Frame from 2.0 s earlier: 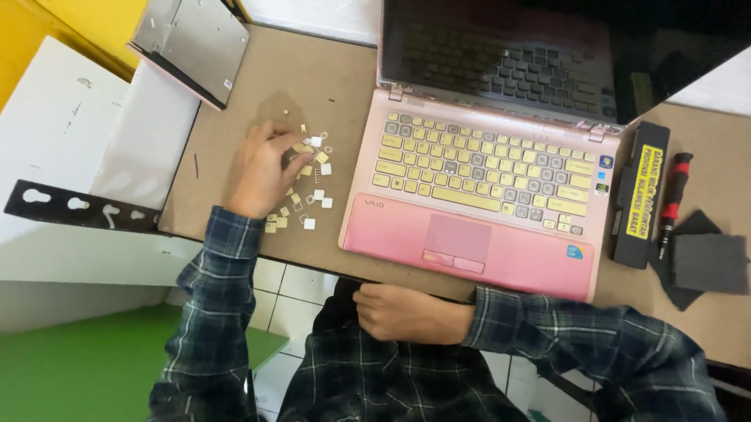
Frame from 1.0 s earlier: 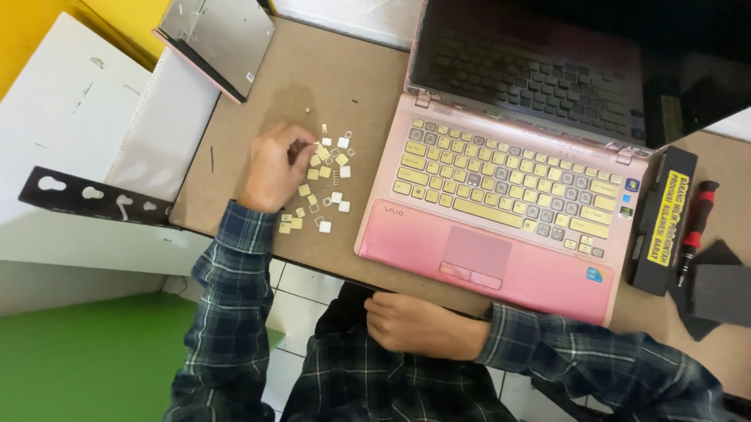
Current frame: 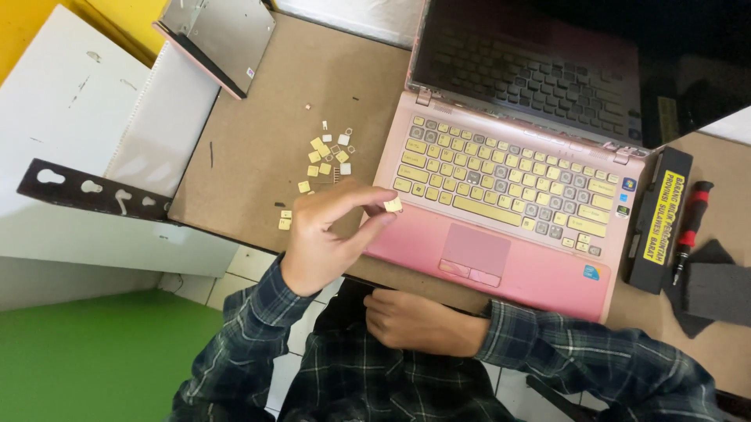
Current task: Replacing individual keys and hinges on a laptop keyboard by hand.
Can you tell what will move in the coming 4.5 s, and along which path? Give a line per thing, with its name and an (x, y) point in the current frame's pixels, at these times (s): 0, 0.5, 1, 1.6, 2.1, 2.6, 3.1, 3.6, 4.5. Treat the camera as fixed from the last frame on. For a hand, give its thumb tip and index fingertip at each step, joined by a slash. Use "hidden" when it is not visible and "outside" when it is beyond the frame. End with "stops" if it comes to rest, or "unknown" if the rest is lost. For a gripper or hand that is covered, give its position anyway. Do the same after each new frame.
yellow keycap: (393, 205) (385, 203) (299, 151) (293, 149) stops
yellow keycap with white underside: (344, 203) (344, 203) (344, 203) (344, 203) (334, 183) (366, 197) (377, 210) (397, 215) hidden
left hand: (395, 213)/(394, 199) (376, 206)/(392, 195) (295, 155)/(301, 145) (341, 214)/(342, 193) (328, 186)/(333, 182) (366, 211)/(367, 188) (364, 213)/(385, 202) (396, 220)/(410, 206) (553, 229)/(561, 236)
right hand: (379, 318)/(388, 317) (380, 318)/(387, 316) (378, 316)/(389, 317) (378, 316)/(390, 317) (379, 316)/(386, 315) (380, 316)/(387, 315) (381, 317)/(388, 314) (382, 319)/(388, 314) (557, 303)/(555, 302)

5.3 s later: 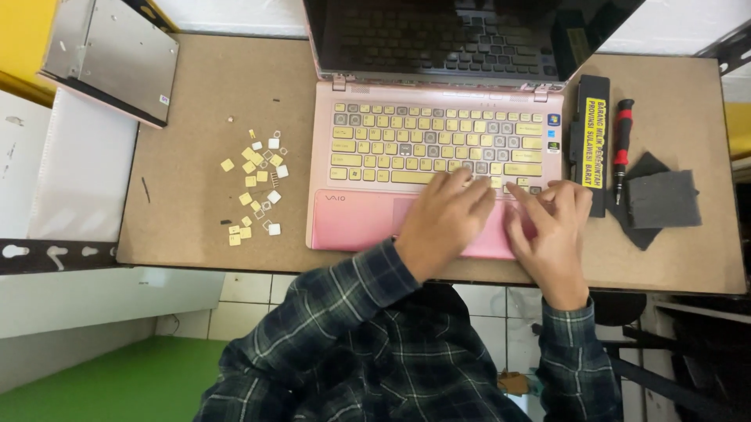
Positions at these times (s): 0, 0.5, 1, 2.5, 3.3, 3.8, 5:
yellow keycap with white underside: (496, 183) (496, 182) (495, 181) (501, 177) (433, 244) hidden (404, 262)
left hand: (486, 202)/(489, 196) (494, 201)/(499, 190) (465, 194)/(476, 181) (460, 199)/(472, 184) (430, 247)/(434, 235) (397, 273)/(399, 254) (311, 232)/(317, 224)
right hand: (514, 209)/(512, 190) (509, 207)/(505, 192) (507, 209)/(502, 193) (502, 183)/(509, 176) (439, 240)/(434, 241) (402, 263)/(401, 257) (403, 261)/(393, 252)

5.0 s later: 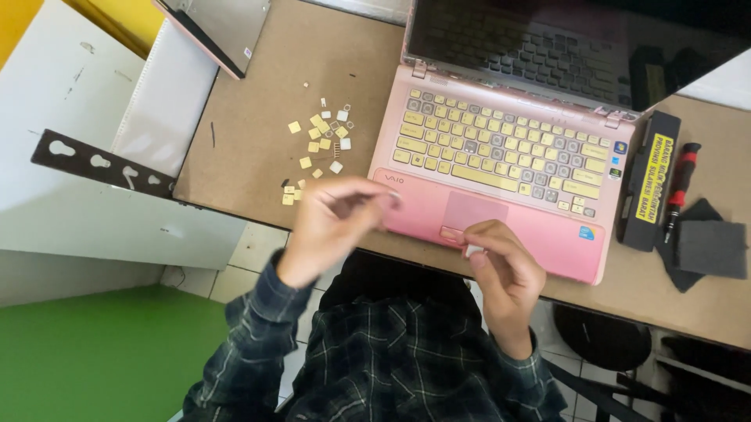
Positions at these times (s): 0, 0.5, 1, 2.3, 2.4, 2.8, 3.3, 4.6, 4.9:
yellow keycap with white underside: (473, 250) (480, 289) (497, 308) (502, 343) (502, 343) (516, 335) (496, 328) (506, 322) (506, 317)
left hand: (390, 202)/(396, 196) (476, 289)/(477, 290) (488, 314)/(487, 311) (493, 339)/(484, 351) (494, 337)/(487, 353) (501, 336)/(504, 342) (480, 324)/(477, 337) (498, 323)/(495, 327) (499, 318)/(493, 321)
right hand: (472, 248)/(463, 238) (481, 288)/(484, 282) (503, 307)/(502, 307) (498, 349)/(497, 346) (499, 349)/(494, 347) (512, 340)/(509, 341) (491, 333)/(491, 336) (504, 327)/(502, 332) (504, 322)/(505, 326)

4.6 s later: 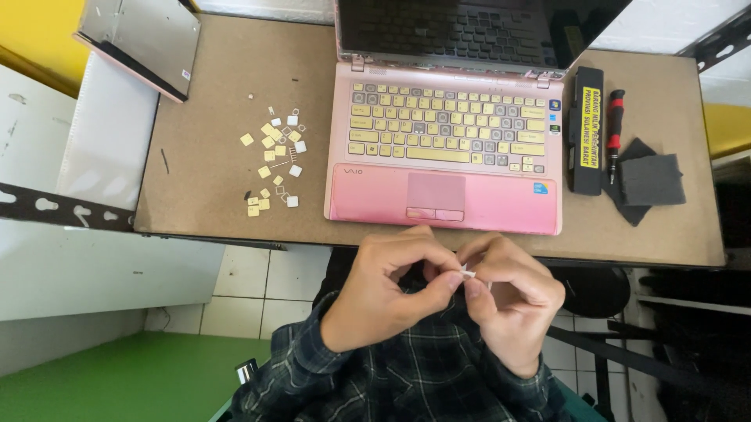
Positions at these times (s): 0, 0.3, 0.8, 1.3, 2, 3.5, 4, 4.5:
yellow keycap with white underside: (468, 273) (467, 269) (461, 268) (460, 266) (475, 271) (466, 262) (487, 253) (479, 250)
left hand: (461, 276)/(459, 279) (460, 271)/(456, 274) (455, 268)/(447, 275) (453, 265)/(449, 272) (459, 273)/(464, 276) (462, 259)/(454, 266) (450, 252)/(455, 255) (453, 250)/(450, 235)
right hand: (466, 277)/(468, 285) (466, 273)/(470, 279) (460, 272)/(459, 272) (458, 267)/(454, 264) (486, 278)/(478, 277) (465, 262)/(469, 271) (487, 274)/(477, 243) (465, 259)/(467, 239)

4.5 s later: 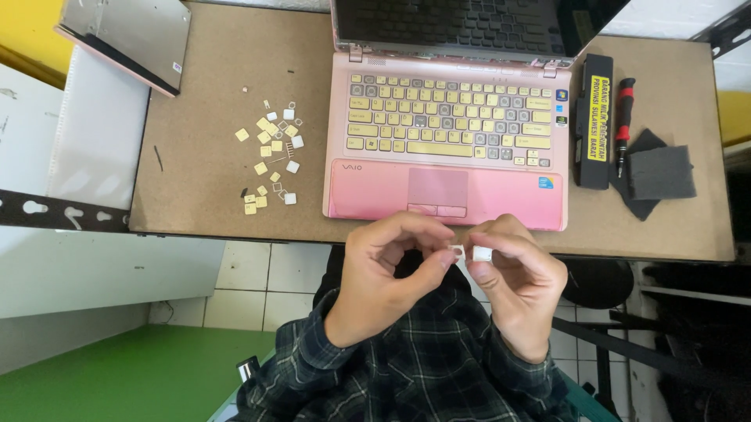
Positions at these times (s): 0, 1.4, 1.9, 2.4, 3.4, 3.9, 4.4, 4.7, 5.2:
yellow keycap with white underside: (482, 253) (474, 257) (495, 246) (550, 169) (539, 161) stops
small white plastic key hinge: (458, 252) (458, 255) (434, 241) (376, 170) (371, 146) (373, 145) (392, 140) (418, 113) hidden
left hand: (455, 254)/(452, 239) (457, 256)/(463, 246) (430, 243)/(430, 239) (370, 174)/(372, 167) (373, 156)/(372, 140) (372, 155)/(373, 139) (392, 147)/(394, 134) (413, 120)/(419, 111) (417, 123)/(425, 118)
right hand: (468, 263)/(470, 241) (476, 263)/(471, 243) (496, 253)/(495, 238) (553, 170)/(553, 160) (541, 167)/(544, 150) (538, 167)/(540, 151) stops

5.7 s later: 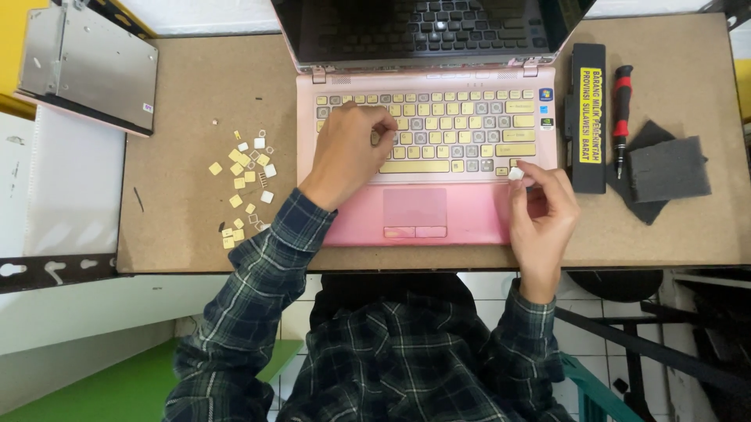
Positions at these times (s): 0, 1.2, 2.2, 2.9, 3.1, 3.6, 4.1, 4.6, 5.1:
left hand: (388, 137)/(395, 133) (387, 138)/(394, 135) (384, 145)/(392, 148) (371, 140)/(390, 142) (376, 144)/(391, 146) (384, 144)/(392, 146) (360, 144)/(385, 147) (388, 138)/(391, 136) (390, 142)/(394, 138)

